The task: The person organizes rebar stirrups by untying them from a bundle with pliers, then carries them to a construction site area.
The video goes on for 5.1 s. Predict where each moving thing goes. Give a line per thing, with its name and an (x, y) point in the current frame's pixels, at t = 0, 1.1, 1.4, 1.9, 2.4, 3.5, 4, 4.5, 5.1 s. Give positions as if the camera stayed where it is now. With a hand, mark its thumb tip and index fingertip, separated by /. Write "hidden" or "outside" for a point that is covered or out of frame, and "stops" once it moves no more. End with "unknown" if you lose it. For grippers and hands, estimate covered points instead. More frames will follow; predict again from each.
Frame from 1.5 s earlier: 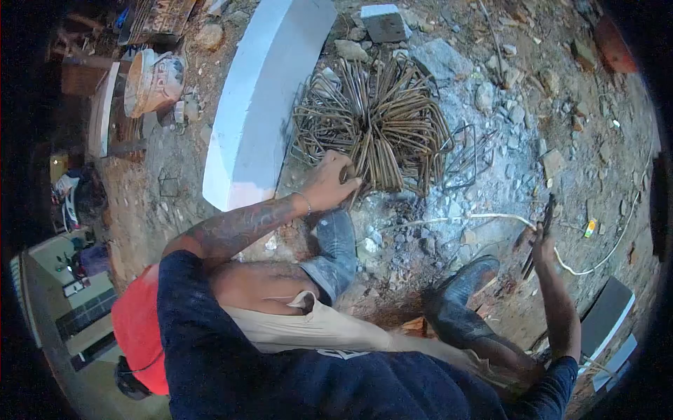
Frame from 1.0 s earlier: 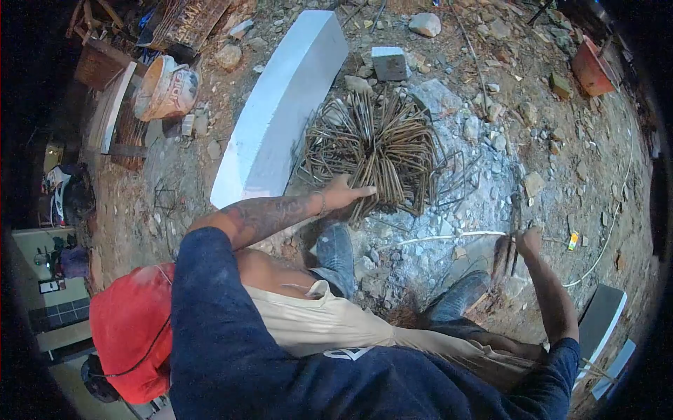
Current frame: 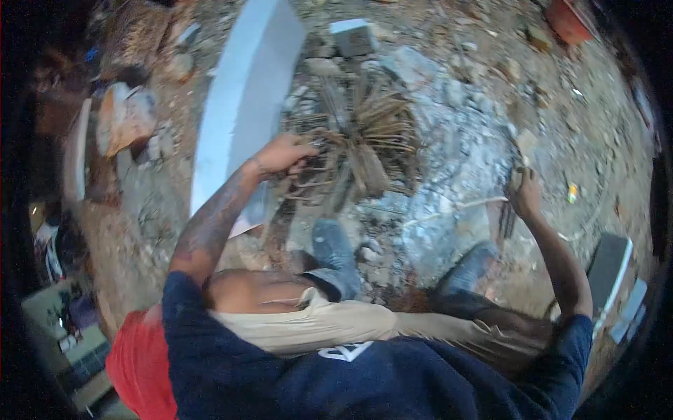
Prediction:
long-handled steel pliers: (512, 205) (531, 187) (484, 159) (358, 194) (352, 188) (387, 163) (395, 160) (374, 165) (388, 168)
left hand: (315, 151)/(304, 161) (310, 153)/(300, 156) (311, 151)/(295, 152) (310, 148)/(288, 149) (310, 149)/(290, 148) (313, 151)/(292, 149) (316, 152)/(300, 151) (315, 147)/(303, 146) (320, 139)/(300, 144)
right hand: (508, 182)/(516, 167) (528, 198)/(530, 198) (493, 194)/(491, 184) (372, 198)/(369, 190) (355, 186)/(362, 195) (423, 184)/(431, 163) (440, 164)/(442, 150) (398, 184)/(425, 196) (410, 190)/(429, 197)

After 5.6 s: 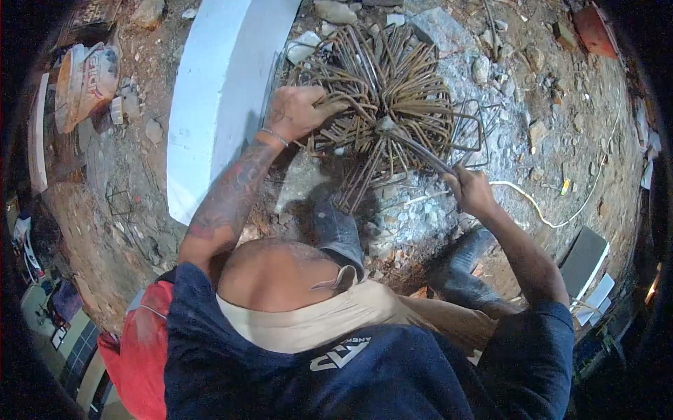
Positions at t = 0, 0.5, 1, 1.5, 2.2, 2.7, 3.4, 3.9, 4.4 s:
long-handled steel pliers: (419, 150) (421, 151) (421, 156) (417, 158) (418, 157) (418, 168) stops
right hand: (444, 176)/(456, 179) (448, 180)/(460, 186) (449, 190)/(459, 194) (449, 195)/(455, 194) (437, 183)/(454, 182) (440, 201)/(454, 199) (430, 191)/(439, 176) (443, 196)/(459, 198) (441, 208)/(451, 204)

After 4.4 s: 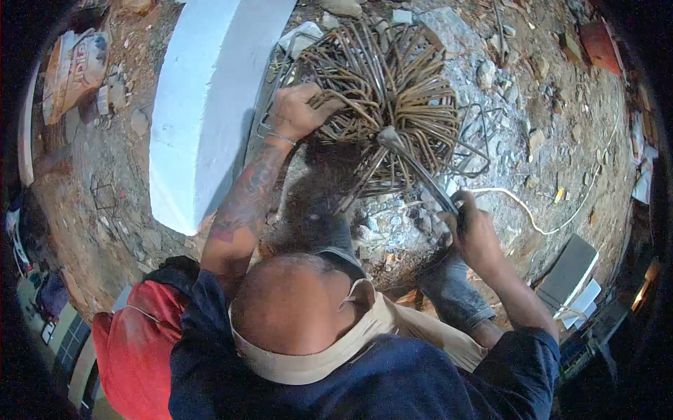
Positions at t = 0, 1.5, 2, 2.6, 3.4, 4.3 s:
long-handled steel pliers: (421, 171) (427, 169) (413, 170) (422, 178) (407, 187) (412, 174)
left hand: (345, 105)/(314, 102) (380, 173)/(368, 162) (372, 176)/(351, 123) (383, 181)/(361, 140) (374, 132)/(378, 127) (371, 134)/(374, 128)
right hand: (441, 218)/(451, 214) (468, 216)/(476, 204) (431, 211)/(429, 194) (448, 215)/(456, 211) (432, 233)/(422, 215) (434, 216)/(434, 207)

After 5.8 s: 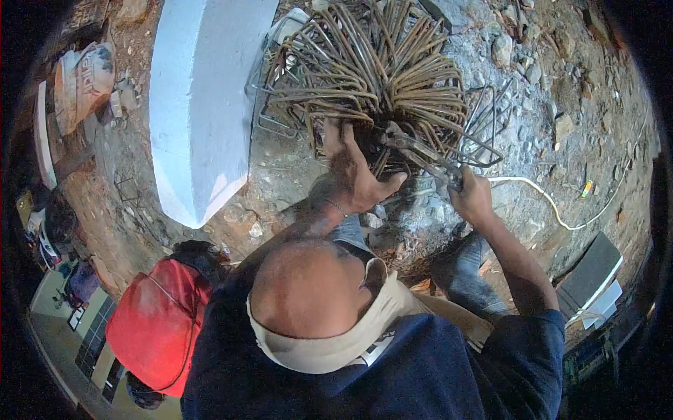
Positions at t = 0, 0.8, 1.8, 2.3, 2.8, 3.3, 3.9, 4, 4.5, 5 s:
long-handled steel pliers: (423, 155) (429, 161) (422, 171) (429, 157) (385, 173) (384, 178) (361, 188) (379, 196) (414, 177) (431, 184)
left hand: (400, 177)/(346, 121) (397, 186)/(350, 117) (401, 184)/(342, 118) (400, 183)/(339, 119) (389, 185)/(341, 111) (346, 164)/(342, 121) (373, 167)/(370, 139) (382, 166)/(365, 140) (381, 162)/(364, 137) (345, 151)/(355, 150)
right hand: (452, 189)/(460, 173) (481, 204)/(488, 190) (450, 212)/(449, 212) (457, 198)/(471, 199) (355, 210)/(363, 214) (362, 221)/(365, 236) (360, 238)/(379, 276) (383, 247)/(402, 280) (432, 231)/(436, 217) (439, 237)/(440, 227)

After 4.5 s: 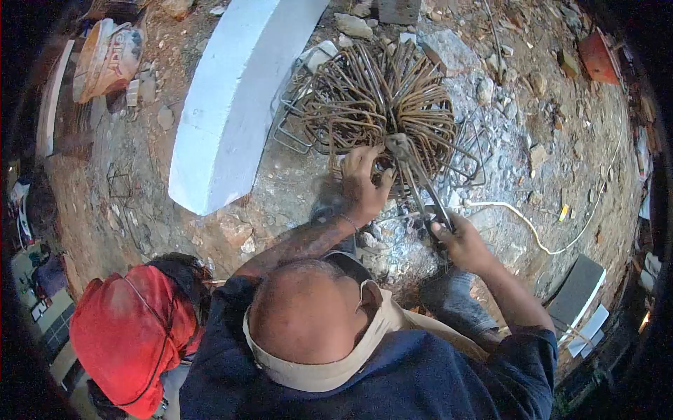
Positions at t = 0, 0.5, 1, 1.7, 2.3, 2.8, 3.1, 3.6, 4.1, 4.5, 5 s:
long-handled steel pliers: (417, 182) (431, 188) (419, 177) (426, 168) (420, 167) (412, 162) (415, 168) (366, 163) (432, 187) (399, 196) (395, 189)
left hand: (390, 168)/(378, 146) (362, 154)/(368, 157) (382, 162)/(386, 153) (358, 163)/(362, 162) (374, 169)/(372, 172) (372, 171)/(369, 170) (370, 169)/(349, 138) (360, 161)/(350, 130) (378, 173)/(373, 162) (369, 190)/(376, 176) (364, 194)/(372, 176)
right hand: (434, 225)/(436, 219) (440, 233)/(439, 229) (442, 216)/(447, 208) (458, 212)/(465, 201) (460, 202)/(463, 188) (464, 191)/(454, 175) (455, 206)/(459, 192) (380, 202)/(373, 227) (448, 230)/(449, 216) (417, 239)/(424, 228) (416, 233)/(426, 225)

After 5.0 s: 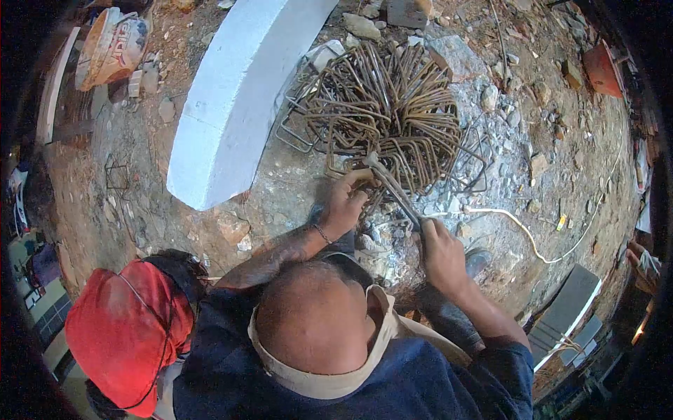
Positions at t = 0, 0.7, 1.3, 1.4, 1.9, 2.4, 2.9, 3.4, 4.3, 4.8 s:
long-handled steel pliers: (397, 192) (423, 210) (519, 268) (536, 254) (511, 208) (494, 209) stops
small bunch of rebar stirrups: (370, 197) (384, 200) (384, 200) (384, 200) (384, 200) (400, 205) (402, 210) (410, 211) (401, 194) (416, 194)
left hand: (365, 196)/(375, 178) (381, 154)/(373, 123) (377, 145)/(364, 112) (377, 147)/(364, 112) (371, 176)/(359, 145) (401, 197)/(390, 180) (418, 201)/(415, 191) (408, 196)/(409, 183) (396, 185)/(403, 183) (375, 166)/(375, 172)
right hand: (416, 237)/(427, 229) (443, 245)/(451, 253) (514, 289)/(511, 302) (531, 283)/(529, 292) (507, 233)/(511, 226) (423, 231)/(430, 212) (399, 228)/(395, 205) (417, 224)/(413, 211) (407, 199)/(417, 193) (410, 220)/(395, 209)

